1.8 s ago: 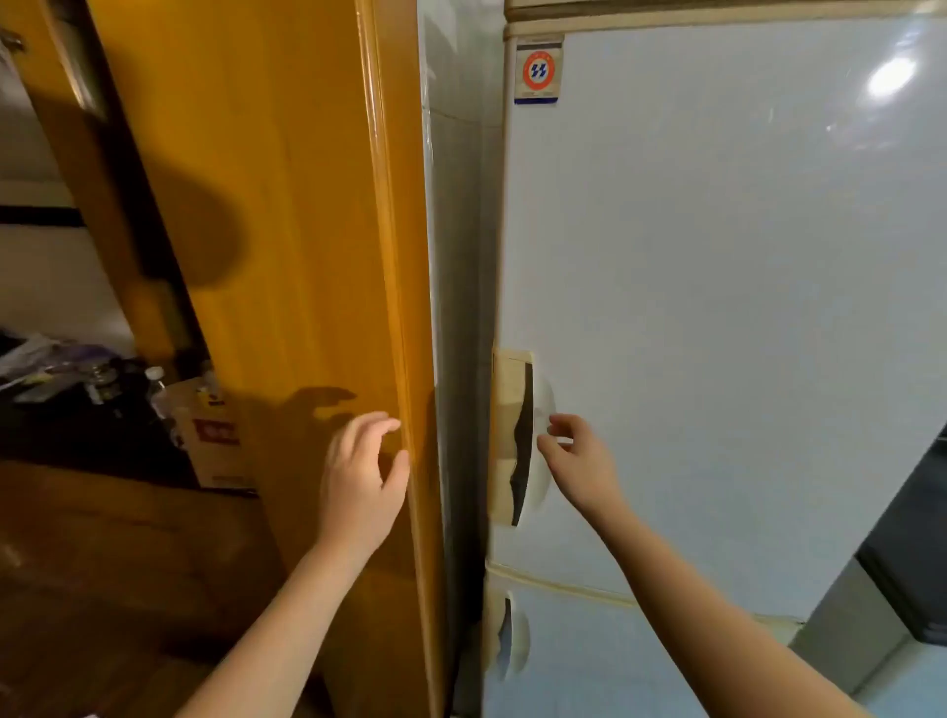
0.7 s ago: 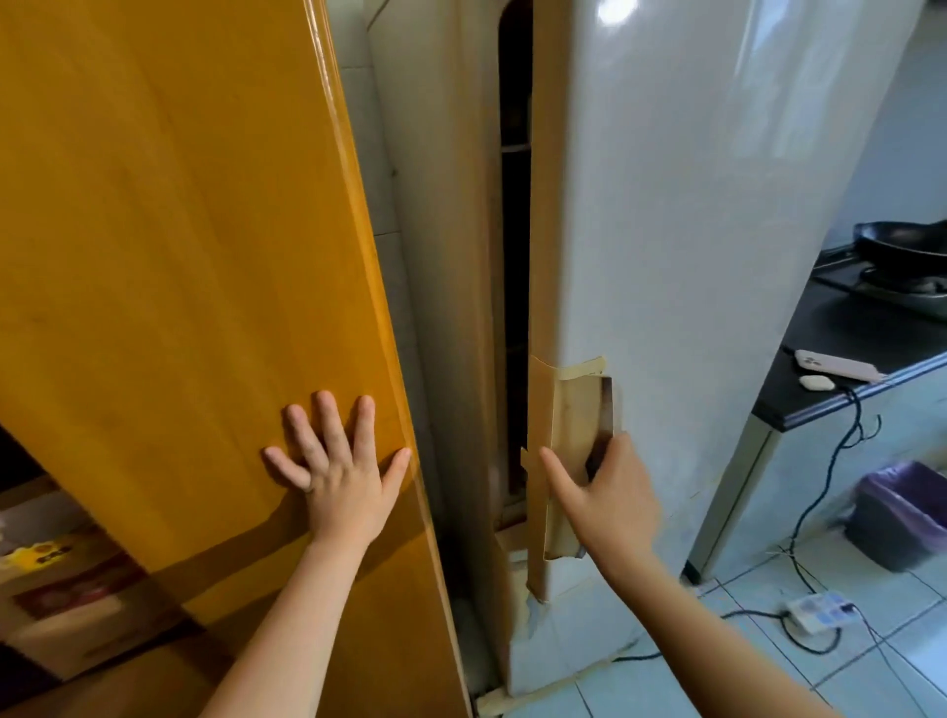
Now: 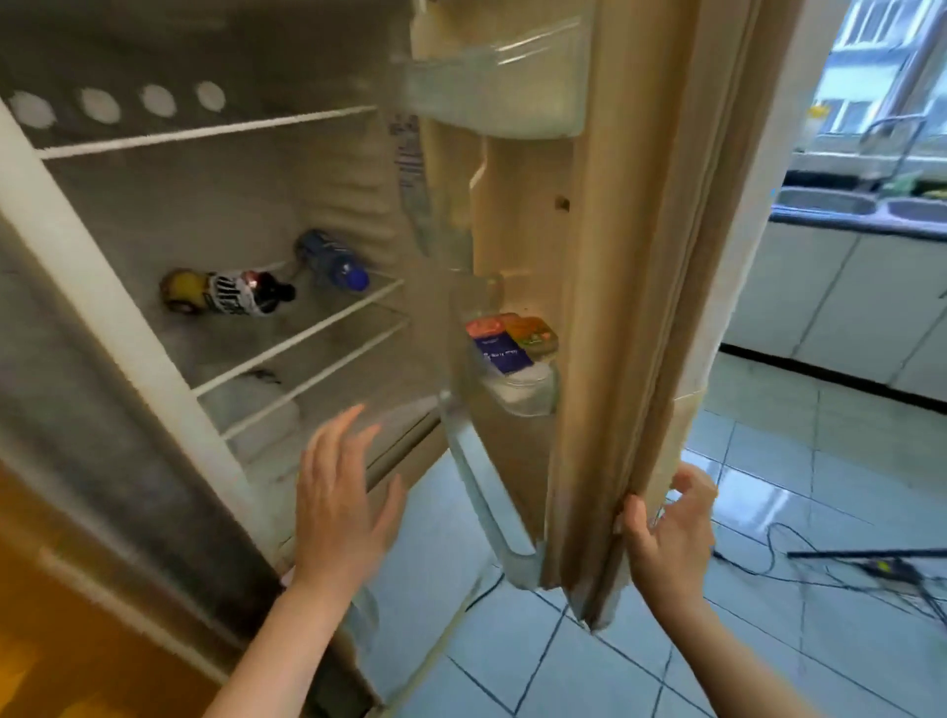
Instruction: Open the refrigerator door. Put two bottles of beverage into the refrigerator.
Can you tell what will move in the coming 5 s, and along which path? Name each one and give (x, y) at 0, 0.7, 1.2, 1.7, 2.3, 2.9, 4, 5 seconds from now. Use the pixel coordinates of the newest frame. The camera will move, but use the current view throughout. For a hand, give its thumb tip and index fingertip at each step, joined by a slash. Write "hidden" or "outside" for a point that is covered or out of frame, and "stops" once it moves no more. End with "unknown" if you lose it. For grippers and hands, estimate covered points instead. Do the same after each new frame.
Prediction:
white refrigerator door: (570, 296) (649, 191) (639, 151) stops
iced tea bottle with black cap: (222, 292) (222, 292) (222, 292) (222, 292) (222, 292) (222, 292) (207, 258) (156, 267)
blue sports drink bottle: (331, 259) (331, 259) (331, 259) (331, 259) (331, 259) (331, 259) (308, 222) (306, 221)
left hand: (399, 470)/(377, 425) (579, 284)/(543, 233) (556, 242)/(531, 202) (549, 230)/(538, 191) (473, 274)/(470, 259) (296, 297)/(289, 280) (208, 205)/(185, 211) (200, 282)/(124, 263)
right hand: (632, 499)/(659, 467) (800, 337)/(784, 357) (715, 259)/(730, 235) (640, 247)/(645, 212) (625, 248)/(649, 201) (410, 311)/(394, 283) (274, 165)/(285, 162) (297, 248)/(324, 220)

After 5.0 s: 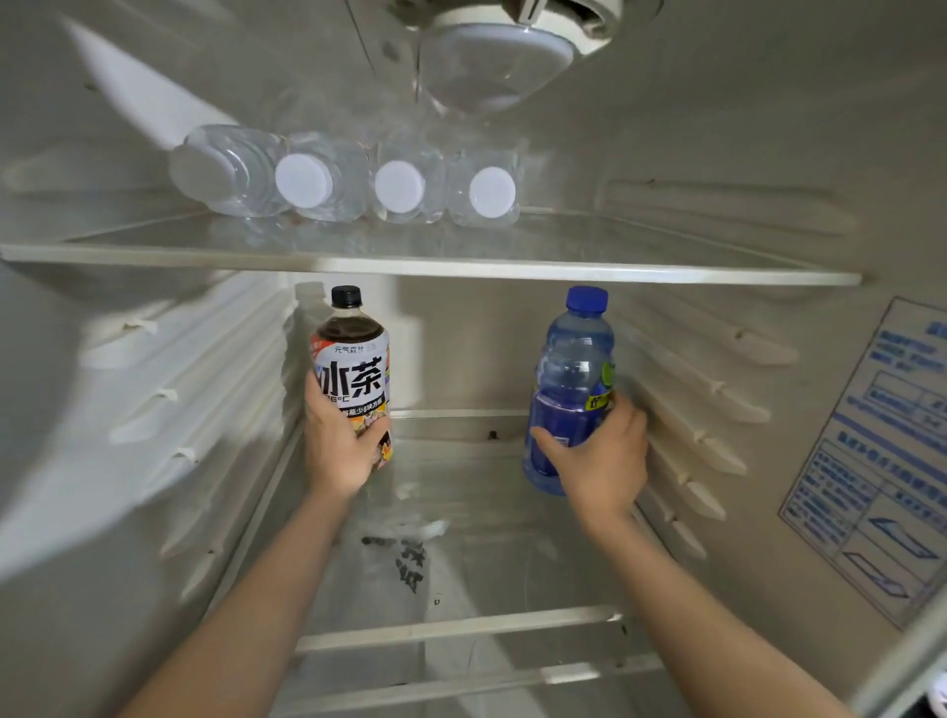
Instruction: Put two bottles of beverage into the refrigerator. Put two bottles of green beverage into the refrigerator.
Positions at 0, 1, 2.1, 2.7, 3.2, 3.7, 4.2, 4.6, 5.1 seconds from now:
iced tea bottle with black cap: (352, 382) (334, 358) (327, 357) (337, 441) stops
blue sports drink bottle: (571, 394) (558, 363) (562, 358) (551, 386) stops
left hand: (385, 421)/(319, 367) (354, 427)/(306, 386) (389, 422)/(344, 393) outside/(634, 703) unknown
right hand: (532, 435)/(599, 406) (530, 408)/(579, 400) (546, 434)/(589, 414) outside unknown

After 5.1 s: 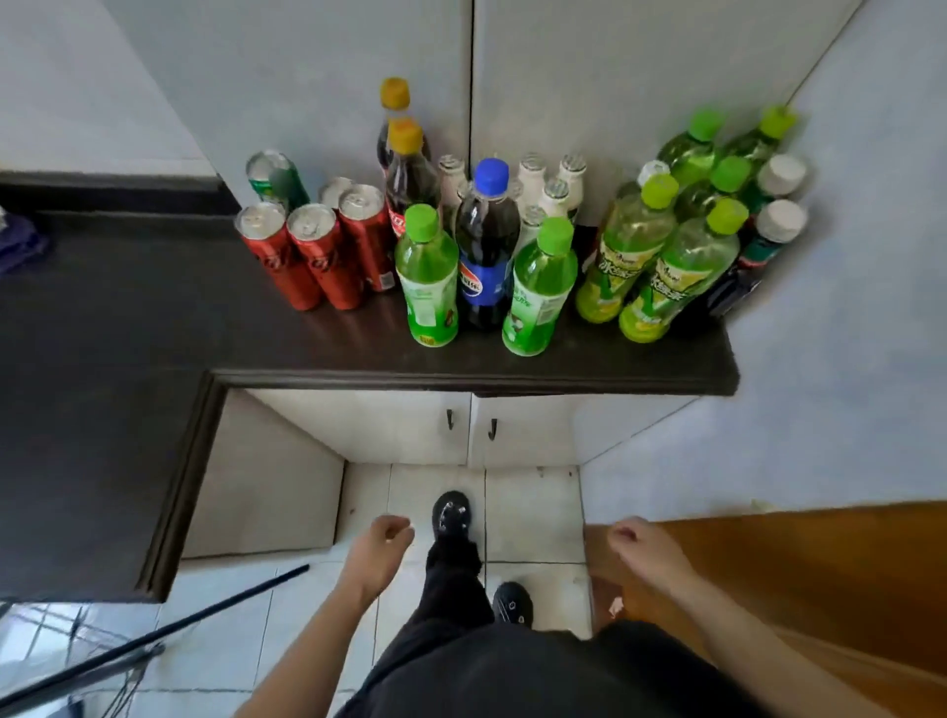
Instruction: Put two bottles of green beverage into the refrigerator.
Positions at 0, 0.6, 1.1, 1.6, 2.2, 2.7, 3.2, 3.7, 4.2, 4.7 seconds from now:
green bottle with white-green label: (428, 281) (429, 278) (410, 310) (340, 550) outside hidden hidden hidden hidden hidden
green bottle with white-green label: (540, 289) (545, 299) (547, 314) (421, 421) outside hidden hidden hidden hidden hidden
left hand: (408, 533)/(409, 528) (455, 274)/(408, 211) (434, 299)/(390, 235) (342, 522)/(275, 513) outside unknown
right hand: (607, 536)/(601, 533) (506, 292)/(574, 257) (524, 298)/(554, 265) (396, 446)/(403, 385) outside unknown

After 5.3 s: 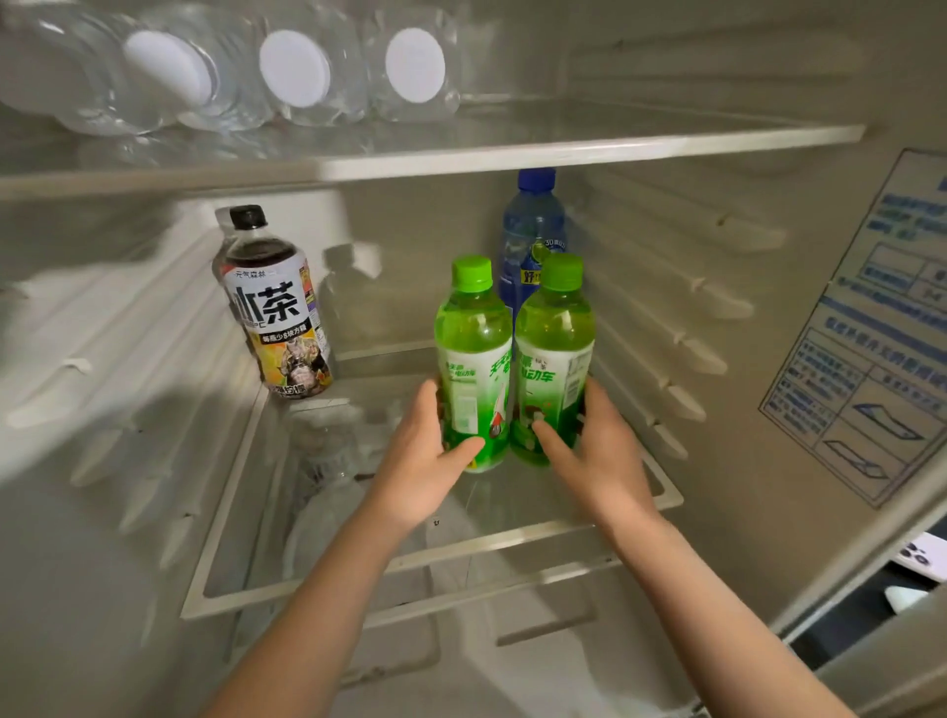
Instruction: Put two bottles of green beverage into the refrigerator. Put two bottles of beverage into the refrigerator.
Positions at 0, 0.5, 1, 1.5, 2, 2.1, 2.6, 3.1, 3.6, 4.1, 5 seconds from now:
green bottle with white-green label: (473, 366) (485, 311) (486, 306) (482, 320) (482, 320) hidden hidden hidden hidden hidden hidden
green bottle with white-green label: (552, 361) (549, 309) (549, 303) (540, 329) (540, 329) hidden hidden hidden hidden hidden hidden
left hand: (478, 439)/(463, 385) (499, 373)/(468, 333) (499, 372)/(466, 333) (502, 363)/(464, 322) outside outside outside unknown
right hand: (532, 420)/(552, 376) (537, 362)/(560, 328) (537, 357)/(562, 324) (562, 376)/(586, 341) outside outside unknown

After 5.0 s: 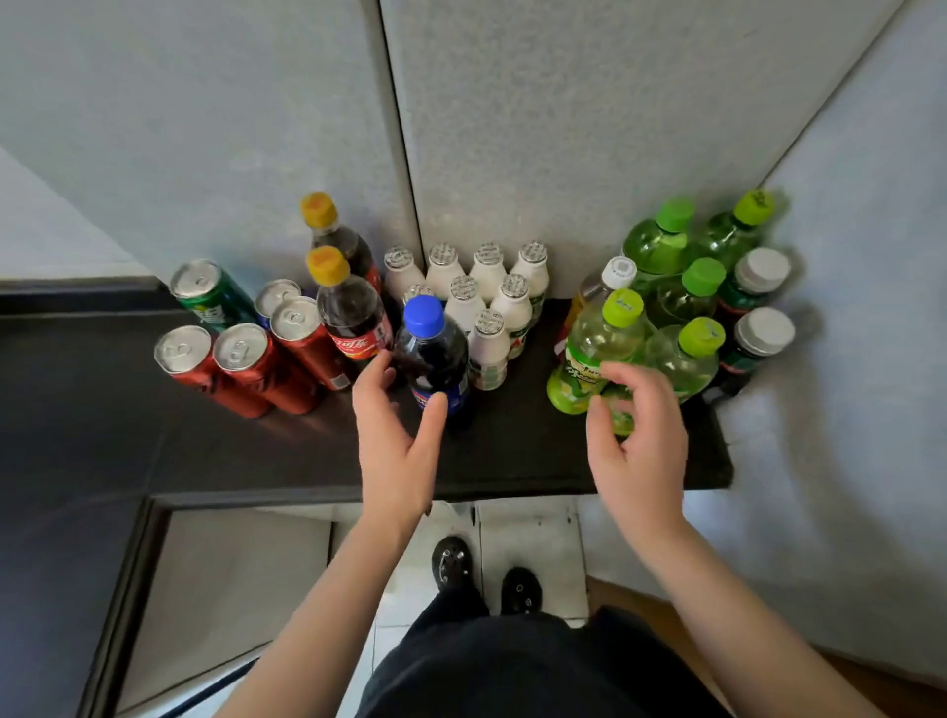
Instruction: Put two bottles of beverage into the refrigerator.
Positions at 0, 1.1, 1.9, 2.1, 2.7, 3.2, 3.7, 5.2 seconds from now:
Pepsi bottle with blue cap: (432, 358) (436, 365) (323, 702) outside outside hidden hidden hidden
green tea bottle with lime cap: (595, 352) (543, 369) (449, 537) (376, 669) outside hidden hidden hidden
left hand: (436, 396)/(388, 351) (430, 337)/(434, 305) outside/(228, 664) outside unknown
right hand: (596, 395)/(600, 365) (515, 352)/(535, 329) (406, 497)/(399, 487) (300, 684)/(307, 661) outside unknown

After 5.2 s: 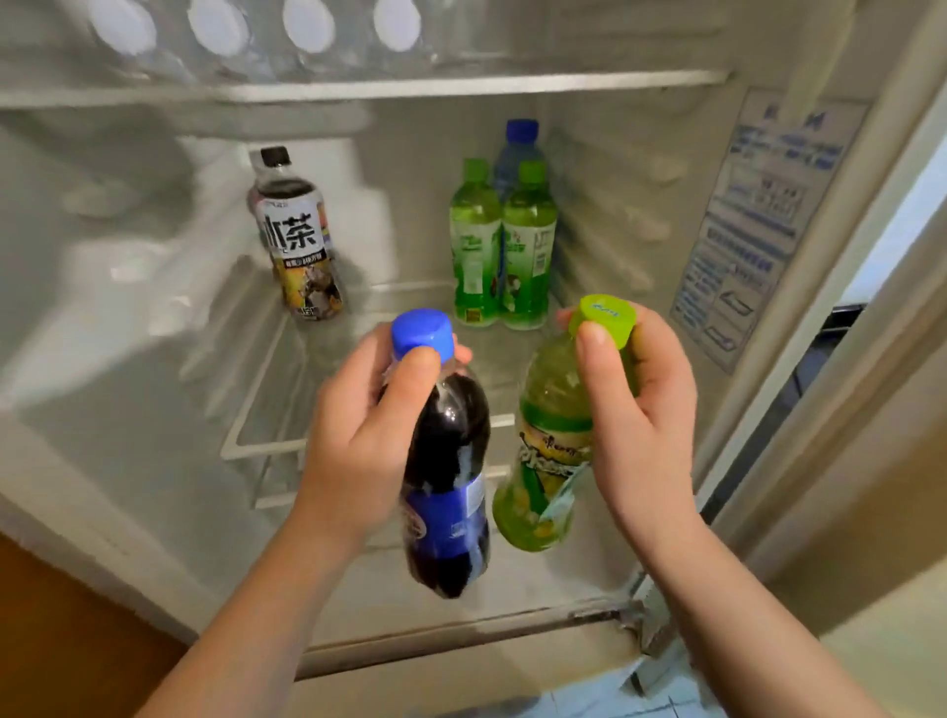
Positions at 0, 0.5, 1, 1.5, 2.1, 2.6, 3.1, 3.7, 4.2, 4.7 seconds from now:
Pepsi bottle with blue cap: (441, 459) (454, 304) (466, 308) (464, 301) (471, 264) (469, 258) (469, 258) hidden hidden hidden
green tea bottle with lime cap: (556, 429) (555, 301) (550, 303) (546, 298) (537, 267) (534, 258) (527, 291) hidden hidden hidden
left hand: (426, 353)/(462, 349) (443, 159)/(454, 195) (466, 194)/(468, 216) (487, 336)/(448, 291) (491, 335)/(457, 279) (479, 328)/(432, 287) (557, 564)/(570, 547) outside outside unknown
right hand: (591, 327)/(566, 322) (567, 191)/(563, 195) (545, 203)/(538, 210) (519, 338)/(550, 277) (520, 330)/(542, 280) (520, 326)/(542, 294) (638, 596)/(629, 564) outside unknown

